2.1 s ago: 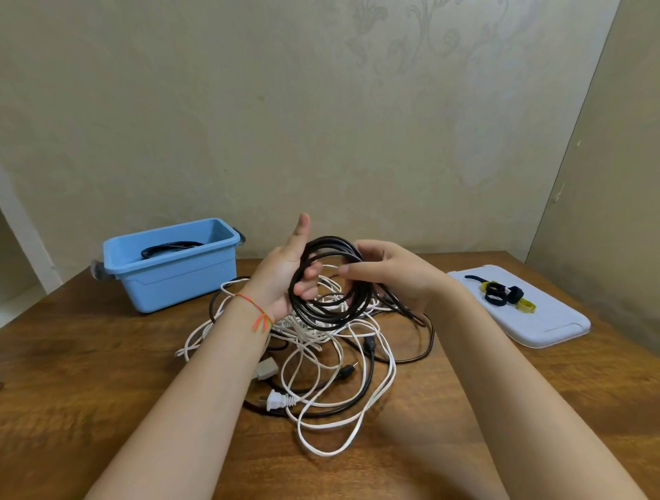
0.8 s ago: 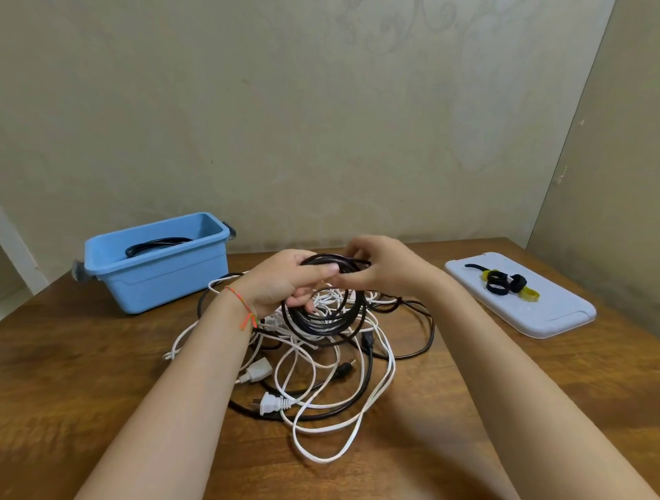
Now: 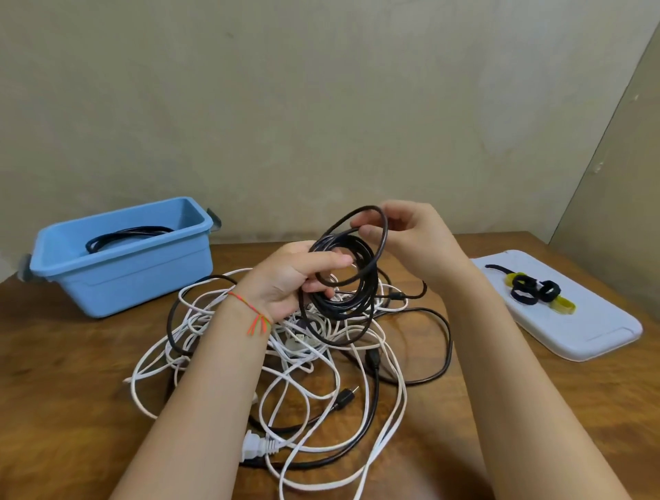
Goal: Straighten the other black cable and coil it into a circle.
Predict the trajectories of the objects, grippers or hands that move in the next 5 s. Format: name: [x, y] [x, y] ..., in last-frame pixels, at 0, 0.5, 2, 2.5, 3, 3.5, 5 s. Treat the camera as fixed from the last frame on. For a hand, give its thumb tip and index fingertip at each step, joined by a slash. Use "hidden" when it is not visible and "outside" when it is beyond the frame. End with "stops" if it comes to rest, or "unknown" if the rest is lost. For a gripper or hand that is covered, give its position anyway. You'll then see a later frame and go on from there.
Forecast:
coiled black cable: [343, 278] [331, 250] [339, 255] [334, 262] [349, 272] [348, 250] [305, 247]
left hand: [353, 257]/[342, 256] [320, 225]/[313, 230] [326, 215]/[336, 222] [337, 236]/[336, 227] [331, 210]/[347, 245] [321, 196]/[324, 247] [269, 211]/[273, 234]
right hand: [365, 225]/[356, 225] [352, 229]/[358, 222] [370, 195]/[364, 214] [336, 219]/[334, 229] [353, 254]/[351, 246] [358, 223]/[359, 237] [369, 235]/[371, 241]

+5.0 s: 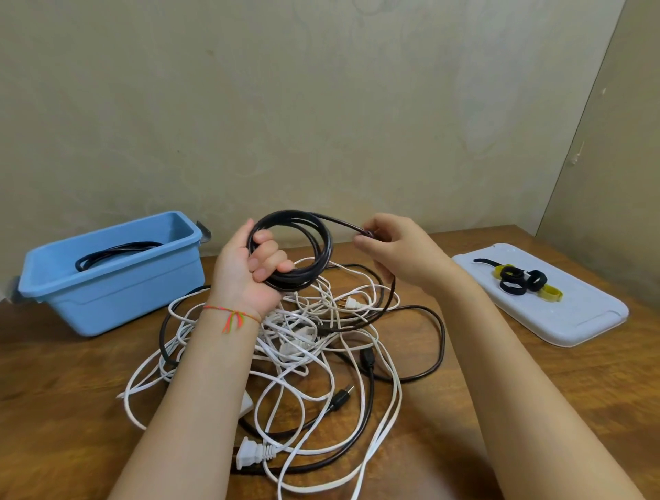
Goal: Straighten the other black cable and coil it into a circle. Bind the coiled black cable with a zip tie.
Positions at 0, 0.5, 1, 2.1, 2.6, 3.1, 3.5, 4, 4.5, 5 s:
coiled black cable: [292, 250] [293, 229] [297, 222] [343, 286] [411, 291] [466, 310] [464, 316] [423, 309] [407, 303] [406, 312]
yellow cable tie: [551, 294] [551, 294] [551, 294] [551, 294] [551, 294] [527, 291] [507, 288] [480, 285] [437, 271] [434, 260]
left hand: [255, 217]/[260, 239] [255, 201]/[269, 220] [327, 229]/[325, 242] [342, 248]/[335, 258] [417, 256]/[409, 270] [463, 263]/[460, 289] [460, 271]/[455, 297] [419, 276]/[418, 289] [413, 274]/[419, 280] [399, 251]/[420, 304]
right hand: [355, 236]/[357, 241] [356, 256]/[360, 257] [346, 310]/[331, 302] [341, 267]/[351, 258] [432, 281]/[438, 276] [557, 301]/[551, 287] [557, 288]/[551, 277] [477, 272]/[473, 252] [432, 274]/[421, 251] [436, 269]/[422, 249]

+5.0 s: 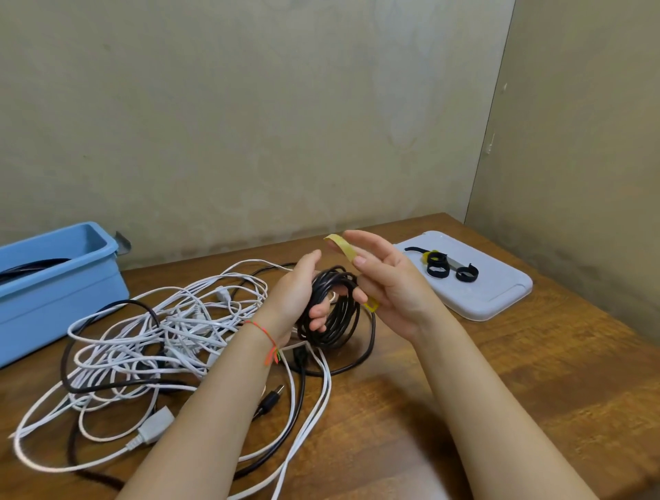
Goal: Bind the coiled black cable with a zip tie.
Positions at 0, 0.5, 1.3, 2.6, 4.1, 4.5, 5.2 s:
coiled black cable: [330, 306] [321, 297] [326, 296] [330, 311] [336, 336] [337, 345] [339, 336]
yellow cable tie: [349, 253] [323, 264] [330, 268] [328, 282] [350, 312] [357, 325] [360, 271]
left hand: [318, 247]/[345, 297] [296, 253]/[315, 273] [314, 255]/[320, 284] [325, 259]/[334, 280] [351, 286]/[356, 295] [370, 301]/[354, 282] [366, 295]/[356, 295]
right hand: [351, 262]/[339, 243] [342, 268]/[335, 253] [337, 276]/[349, 263] [335, 296]/[333, 265] [341, 277]/[327, 262] [347, 289]/[336, 285] [372, 241]/[363, 258]

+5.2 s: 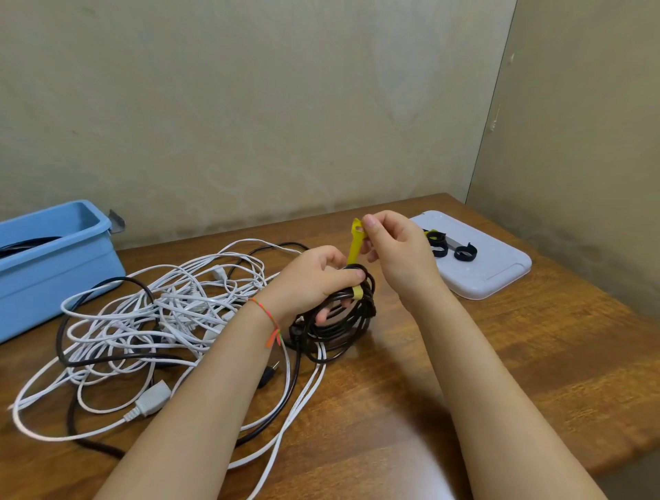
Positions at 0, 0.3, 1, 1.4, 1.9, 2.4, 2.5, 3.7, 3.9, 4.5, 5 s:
coiled black cable: [334, 312] [334, 302] [328, 288] [329, 287] [325, 290] [328, 306] [329, 308] [328, 302] [327, 299] [324, 307] [328, 299]
yellow cable tie: [356, 247] [352, 241] [318, 237] [322, 235] [317, 235] [328, 263] [331, 265] [324, 255] [322, 253] [313, 256] [320, 245]
left hand: [362, 272]/[351, 272] [349, 257]/[343, 268] [323, 231]/[329, 235] [322, 230]/[325, 239] [316, 230]/[325, 243] [329, 244]/[334, 261] [333, 247]/[337, 264] [324, 250]/[320, 261] [317, 251]/[320, 259] [315, 243]/[324, 247] [321, 239]/[328, 242]
right hand: [369, 217]/[359, 235] [365, 215]/[355, 229] [321, 257]/[326, 228] [323, 251]/[330, 234] [322, 245]/[320, 239] [332, 270]/[332, 262] [336, 272]/[336, 264] [337, 258]/[329, 248] [319, 269]/[321, 247] [314, 265]/[309, 257] [323, 254]/[328, 252]

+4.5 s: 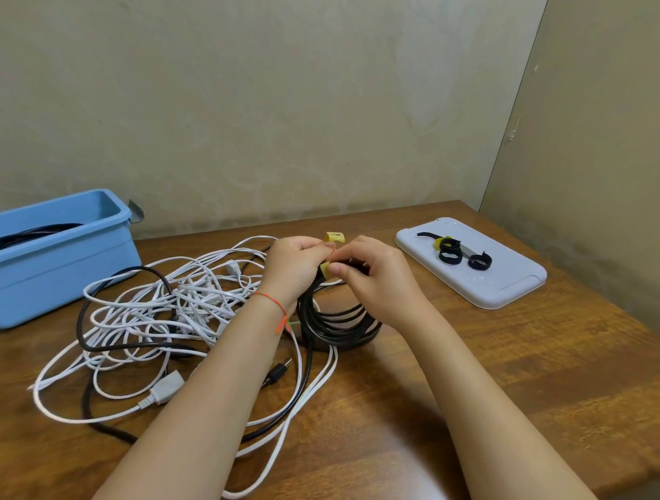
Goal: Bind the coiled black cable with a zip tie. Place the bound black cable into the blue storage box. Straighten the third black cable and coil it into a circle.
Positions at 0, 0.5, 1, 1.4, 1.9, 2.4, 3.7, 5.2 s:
coiled black cable: [338, 307] [344, 300] [345, 298] [333, 302] [292, 289] [225, 246] [30, 218] [49, 221]
yellow cable tie: [330, 256] [337, 246] [347, 258] hidden hidden hidden hidden [85, 218]
blue storage box: [62, 256] [62, 256] [62, 256] [62, 256] [62, 256] [62, 256] [46, 257] [32, 247]
left hand: [332, 243]/[342, 248] [339, 240]/[345, 243] [335, 234]/[353, 244] [347, 255]/[346, 247] [286, 237]/[281, 218] [198, 222]/[198, 227] [41, 227]/[40, 244] [198, 279]/[200, 258]
right hand: [331, 265]/[326, 257] [340, 255]/[345, 253] [351, 255]/[356, 253] [347, 251]/[339, 247] [289, 242]/[295, 231] [249, 221]/[251, 241] [115, 209]/[115, 218] [231, 13]/[215, 36]

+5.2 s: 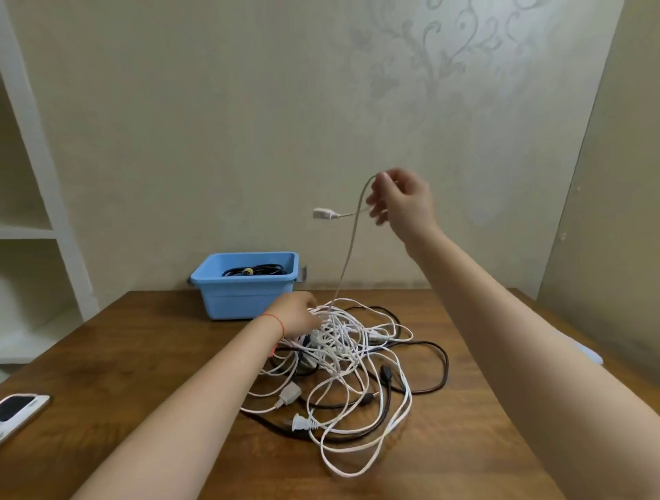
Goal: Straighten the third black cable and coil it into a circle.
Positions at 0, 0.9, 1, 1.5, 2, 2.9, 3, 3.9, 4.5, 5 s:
white extension cord: [335, 330] [328, 337] [325, 335] [317, 337] [306, 346] [332, 347] stops
long loose black cable: [304, 356] [293, 314] [288, 316] [298, 299] [278, 317] [351, 268] [362, 278] [372, 257] [368, 287] [348, 291]
left hand: [321, 318]/[319, 305] [297, 322]/[279, 325] [287, 327]/[276, 339] [314, 245]/[329, 242] [256, 322]/[266, 335] [334, 306]/[327, 318] [314, 316]/[303, 327] [330, 312]/[311, 322] [345, 269]/[338, 275] [328, 311]/[318, 319]
right hand: [380, 180]/[373, 191] [429, 295]/[423, 304] [415, 292]/[407, 294] [310, 281]/[315, 295] [317, 304]/[313, 309] [422, 238]/[409, 236] [447, 260]/[434, 254] [402, 237]/[403, 254] [386, 251]/[377, 237] [357, 274]/[364, 296]

